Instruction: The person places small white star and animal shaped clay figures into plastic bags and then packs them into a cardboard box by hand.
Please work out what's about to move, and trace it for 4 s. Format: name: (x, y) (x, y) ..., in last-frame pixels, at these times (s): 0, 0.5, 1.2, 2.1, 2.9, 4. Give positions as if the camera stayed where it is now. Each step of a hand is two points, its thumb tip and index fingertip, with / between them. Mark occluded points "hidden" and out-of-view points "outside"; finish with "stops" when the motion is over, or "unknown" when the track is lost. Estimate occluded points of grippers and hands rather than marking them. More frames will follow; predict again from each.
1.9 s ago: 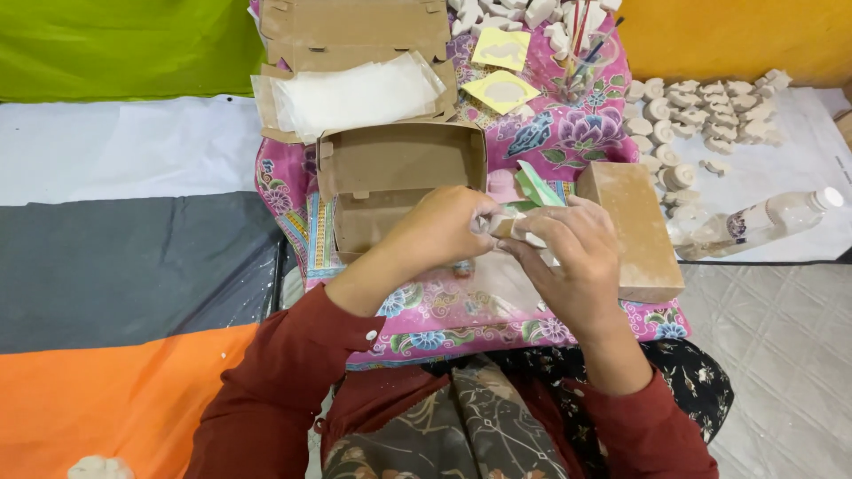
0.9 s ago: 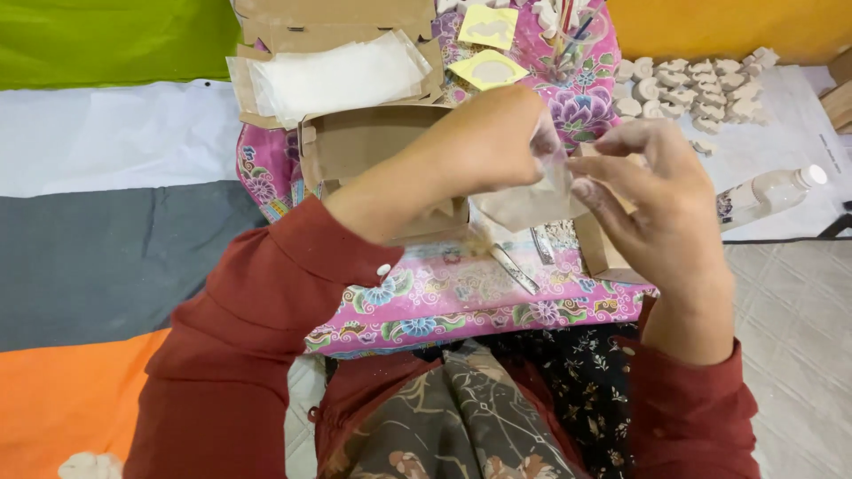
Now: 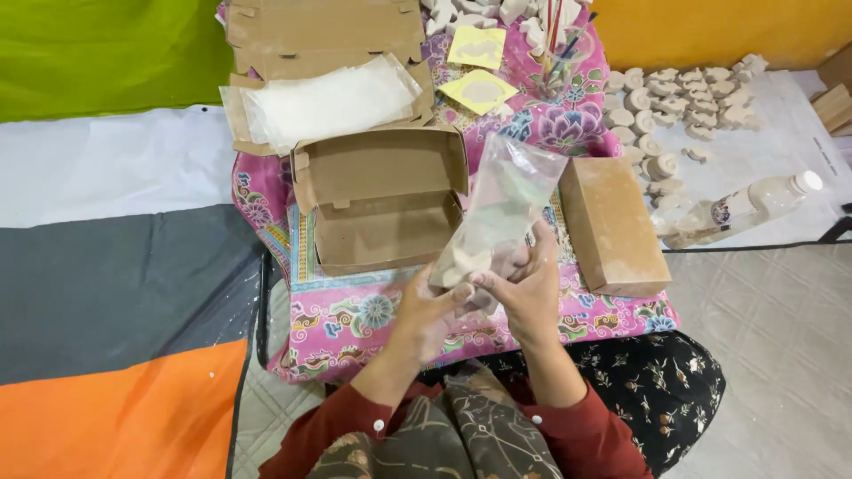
white clay star: (467, 267) (454, 309) (439, 259) (411, 258) (379, 219) (337, 66)
clear plastic bag: (495, 220) (503, 280) (461, 215) (426, 211) (373, 164) (344, 93)
left hand: (474, 289)/(465, 260) (453, 329)/(459, 303) (446, 280)/(435, 255) (420, 282)/(402, 255) (343, 178)/(343, 172) (326, 124)/(334, 100)
right hand: (473, 274)/(521, 215) (553, 231)/(540, 174) (533, 221)/(520, 178) (492, 202)/(480, 183) (397, 165)/(392, 180) (377, 99)/(368, 100)

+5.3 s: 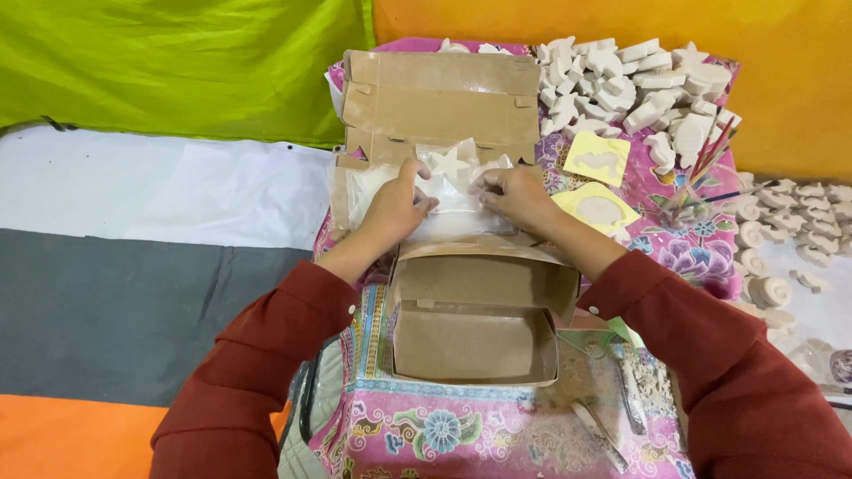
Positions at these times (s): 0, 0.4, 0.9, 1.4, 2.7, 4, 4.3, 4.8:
white clay star: (449, 165) (448, 164) (455, 169) (451, 174) (461, 176) (486, 231) (494, 319) (454, 345)
clear plastic bag: (450, 181) (453, 179) (455, 169) (453, 176) (462, 176) (495, 223) (495, 312) (461, 338)
left hand: (434, 204)/(426, 183) (441, 225)/(441, 202) (436, 171)/(431, 177) (440, 165)/(428, 171) (456, 200)/(447, 167) (498, 249)/(493, 205) (502, 329)/(485, 290) (395, 342)/(381, 320)
right hand: (481, 202)/(475, 194) (478, 224)/(474, 199) (477, 167)/(477, 176) (466, 164)/(470, 169) (472, 177)/(480, 166) (502, 225)/(492, 219) (503, 309)/(503, 290) (468, 340)/(474, 330)

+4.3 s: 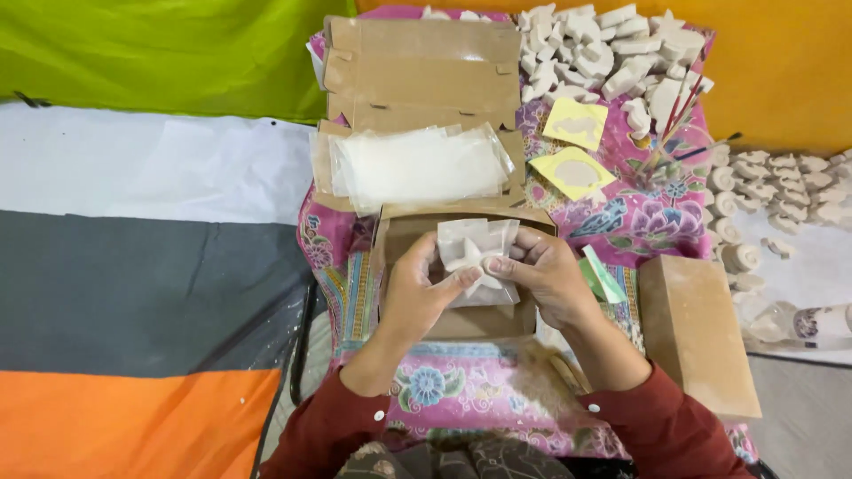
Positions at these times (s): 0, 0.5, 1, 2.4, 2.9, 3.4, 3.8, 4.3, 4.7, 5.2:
white clay star: (474, 265) (439, 303) (411, 309) (415, 317) stops
clear plastic bag: (477, 262) (446, 298) (416, 307) (408, 311) stops
white clay animal figure: (682, 38) (682, 38) (682, 38) (682, 38) (677, 40) (650, 165) (611, 344) (537, 399) (541, 387) (537, 352)
left hand: (481, 273)/(466, 239) (382, 301)/(368, 281) (392, 318)/(383, 296) unknown
right hand: (483, 258)/(484, 243) (453, 299)/(459, 290) (423, 302)/(431, 296) outside (662, 57)/(672, 28) outside (647, 347)/(615, 329) (556, 369)/(537, 388) (597, 360)/(565, 374) (564, 388)/(575, 374)

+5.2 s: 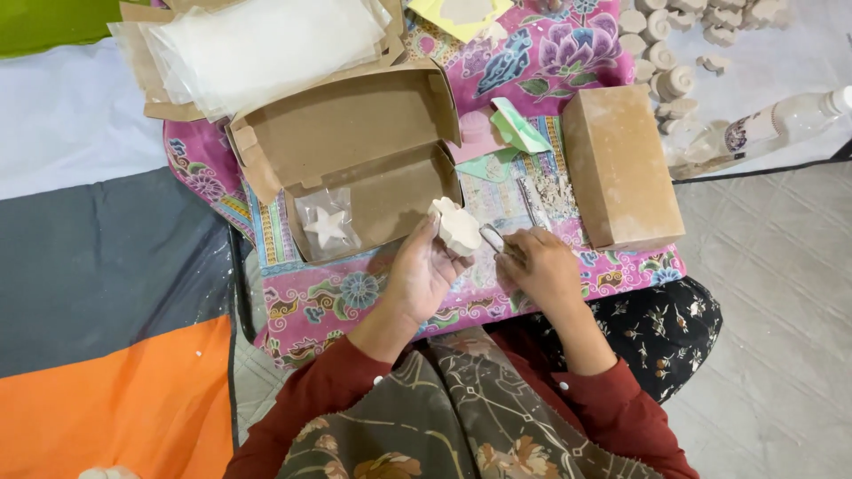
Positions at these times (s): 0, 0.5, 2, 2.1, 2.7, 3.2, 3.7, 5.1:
white clay animal figure: (457, 228) (491, 214) (500, 210) (500, 214) stops
metal scraping tool: (505, 247) (533, 231) (532, 226) (532, 216) (532, 216) (522, 224) (529, 215) (522, 234)
left hand: (432, 212)/(450, 212) (471, 193)/(483, 207) (487, 188)/(494, 200) (486, 190)/(495, 203) (487, 198)/(499, 205) (492, 202)/(505, 205) (496, 209)/(511, 210) (498, 206)/(520, 198)
right hand: (502, 258)/(511, 242) (525, 235)/(532, 214) (525, 229)/(529, 212) (525, 225)/(530, 207) (525, 223)/(527, 207) (521, 229)/(522, 210) (526, 224)/(524, 207) (511, 233)/(511, 219)

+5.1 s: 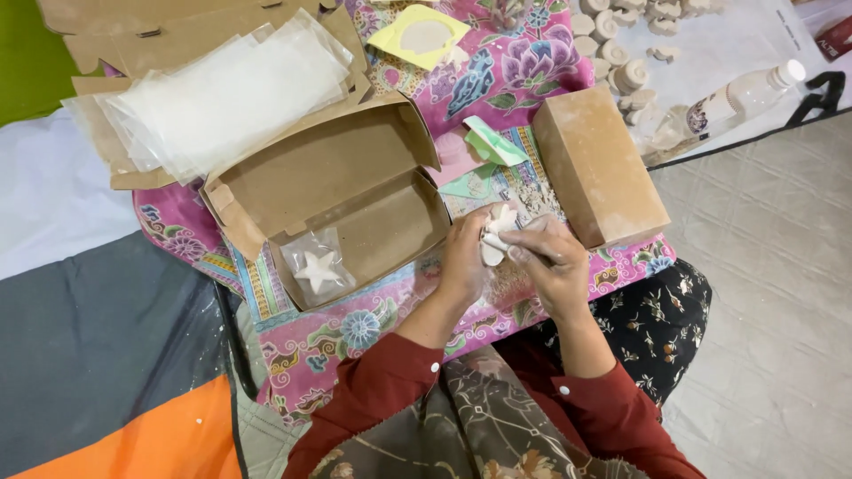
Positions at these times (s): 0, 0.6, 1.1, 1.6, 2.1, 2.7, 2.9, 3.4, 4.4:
metal scraping tool: (518, 249) (513, 260) (513, 258) (523, 232) (521, 235) (520, 242) (529, 231) (520, 238) (526, 226)
right hand: (506, 249)/(503, 235) (502, 257)/(499, 244) (497, 260)/(496, 246) (510, 234)/(510, 220) (511, 235)/(511, 221) (515, 241)/(518, 226) (519, 233)/(523, 222) (511, 234)/(514, 227) (521, 223)/(525, 216)

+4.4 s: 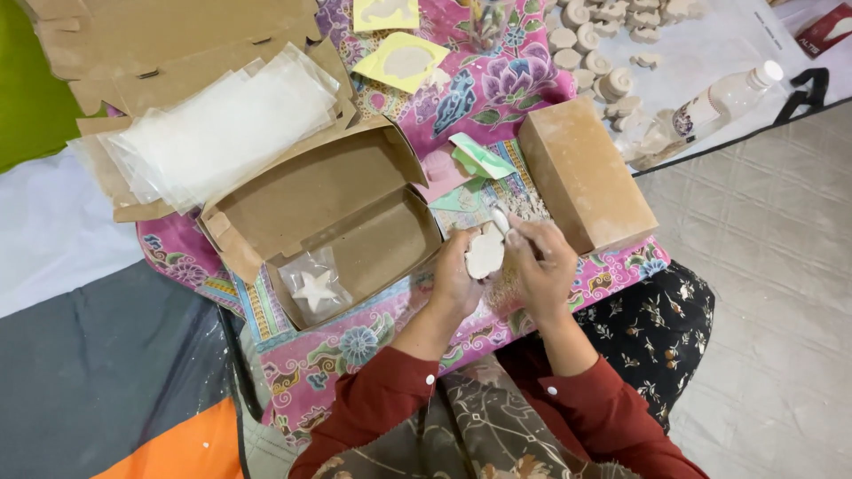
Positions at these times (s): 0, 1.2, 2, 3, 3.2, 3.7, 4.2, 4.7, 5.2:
white clay animal figure: (485, 251) (484, 242) (482, 248) (475, 235) (476, 235) (472, 215) (474, 225) (477, 225) (460, 215)
metal scraping tool: (514, 234) (494, 271) (503, 258) (500, 258) (503, 240) (497, 255) (518, 224) (511, 234) (503, 251)
left hand: (481, 230)/(492, 235) (481, 231)/(500, 220) (478, 232)/(497, 221) (465, 220)/(478, 206) (463, 214)/(479, 198) (464, 198)/(478, 185) (459, 212)/(475, 204) (467, 198)/(484, 195) (449, 200)/(459, 194)
right hand: (509, 232)/(512, 224) (486, 267)/(485, 259) (491, 260)/(489, 252) (493, 259)/(494, 259) (500, 242)/(502, 238) (493, 245)/(495, 238) (517, 229)/(518, 220) (503, 240)/(512, 229) (501, 246)/(498, 239)

